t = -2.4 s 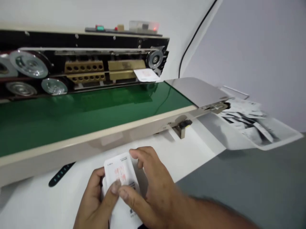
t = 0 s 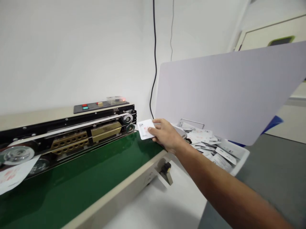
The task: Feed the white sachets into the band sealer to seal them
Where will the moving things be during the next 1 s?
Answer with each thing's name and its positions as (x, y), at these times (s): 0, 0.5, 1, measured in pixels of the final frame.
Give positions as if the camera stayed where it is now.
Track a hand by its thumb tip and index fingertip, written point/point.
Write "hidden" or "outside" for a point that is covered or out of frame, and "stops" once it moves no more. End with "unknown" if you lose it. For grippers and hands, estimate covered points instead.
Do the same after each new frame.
white sachet: (146, 129) (132, 128) (117, 134)
right hand: (149, 127)/(151, 122) (133, 122)/(136, 120) outside

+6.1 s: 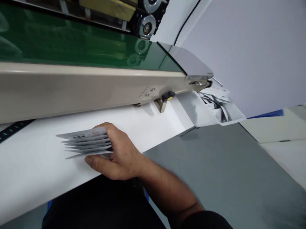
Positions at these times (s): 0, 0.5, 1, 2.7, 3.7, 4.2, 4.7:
stack of white sachets: (87, 143) (87, 143) (114, 133) (73, 143) hidden hidden (88, 148)
white sachet: hidden hidden hidden (97, 129) (163, 46) (183, 21) outside
right hand: (85, 163)/(91, 140) (87, 162)/(91, 140) (105, 146)/(120, 111) (103, 127)/(118, 103) unknown

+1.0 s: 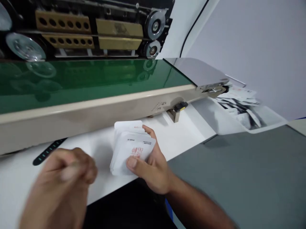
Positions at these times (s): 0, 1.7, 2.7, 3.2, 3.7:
stack of white sachets: (131, 149) (97, 157) hidden hidden (108, 162)
white sachet: hidden (117, 147) (168, 68) (184, 43) (161, 21)
left hand: (72, 162)/(75, 165) (111, 145)/(100, 139) unknown
right hand: (125, 162)/(135, 128) (123, 146)/(133, 122) unknown

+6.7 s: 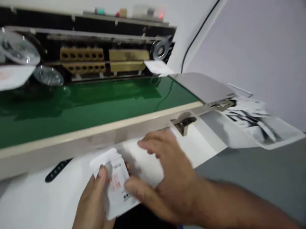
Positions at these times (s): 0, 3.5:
right hand: (131, 171)/(138, 139) (124, 183)/(133, 146)

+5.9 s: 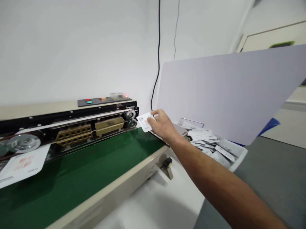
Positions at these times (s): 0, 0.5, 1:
white sachet: (146, 122) (138, 123) (122, 139)
right hand: (149, 118)/(151, 114) (138, 118)/(142, 116) (117, 224)/(126, 197)

